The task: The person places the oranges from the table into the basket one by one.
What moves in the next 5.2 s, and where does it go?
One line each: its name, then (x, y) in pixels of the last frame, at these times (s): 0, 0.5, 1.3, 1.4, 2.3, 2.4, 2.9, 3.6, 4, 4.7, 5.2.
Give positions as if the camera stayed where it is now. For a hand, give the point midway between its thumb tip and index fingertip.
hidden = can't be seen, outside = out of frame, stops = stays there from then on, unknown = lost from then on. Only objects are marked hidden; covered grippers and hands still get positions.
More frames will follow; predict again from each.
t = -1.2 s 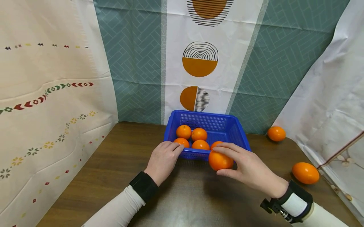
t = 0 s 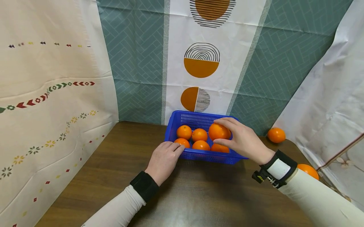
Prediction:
round orange: (220, 132) (218, 127) (219, 126) (219, 126) (219, 131) (218, 131) (216, 133) (215, 135) (216, 136) (214, 139) (215, 139)

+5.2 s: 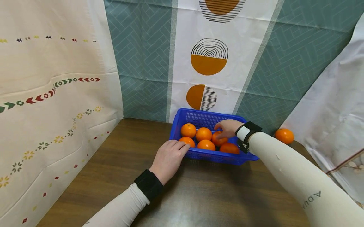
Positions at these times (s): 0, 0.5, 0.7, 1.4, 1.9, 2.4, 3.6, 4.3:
right hand: (214, 134) (212, 133) (211, 132) (212, 131) (219, 136) (231, 141) (257, 156) (269, 159)

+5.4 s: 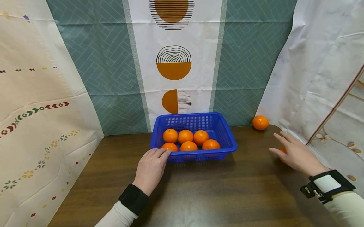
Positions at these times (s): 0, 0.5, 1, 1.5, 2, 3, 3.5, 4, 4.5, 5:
oval orange: (290, 155) (290, 155) (290, 155) (290, 155) (289, 155) (288, 155) (288, 155) (288, 154) (284, 152) (277, 148)
right hand: (270, 142) (277, 143) (277, 146) (277, 150) (277, 151) (278, 153) (278, 153) (278, 153) (275, 150) (267, 147)

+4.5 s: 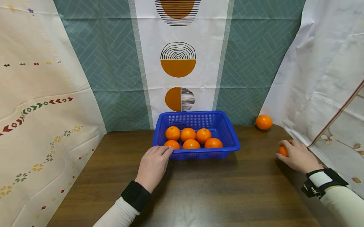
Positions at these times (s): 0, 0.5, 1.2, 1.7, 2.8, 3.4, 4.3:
oval orange: (288, 153) (281, 148) (269, 143) (257, 134) (230, 127) (221, 128) (217, 130)
right hand: (278, 151) (271, 147) (258, 142) (247, 134) (220, 127) (212, 128) (208, 132)

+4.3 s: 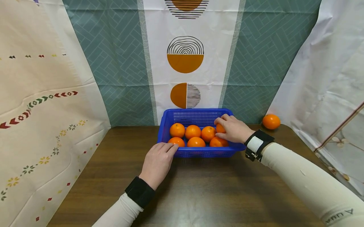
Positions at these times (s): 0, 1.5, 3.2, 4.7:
right hand: (214, 130) (216, 130) (223, 124) (243, 117)

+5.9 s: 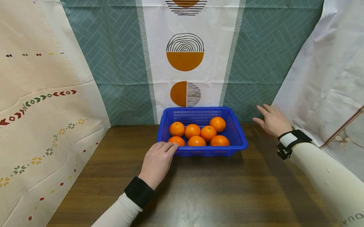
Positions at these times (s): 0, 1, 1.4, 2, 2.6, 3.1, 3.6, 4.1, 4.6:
right hand: (255, 113) (263, 116) (265, 116) (266, 115) (265, 115) (265, 116) (265, 117) (269, 118) (268, 120)

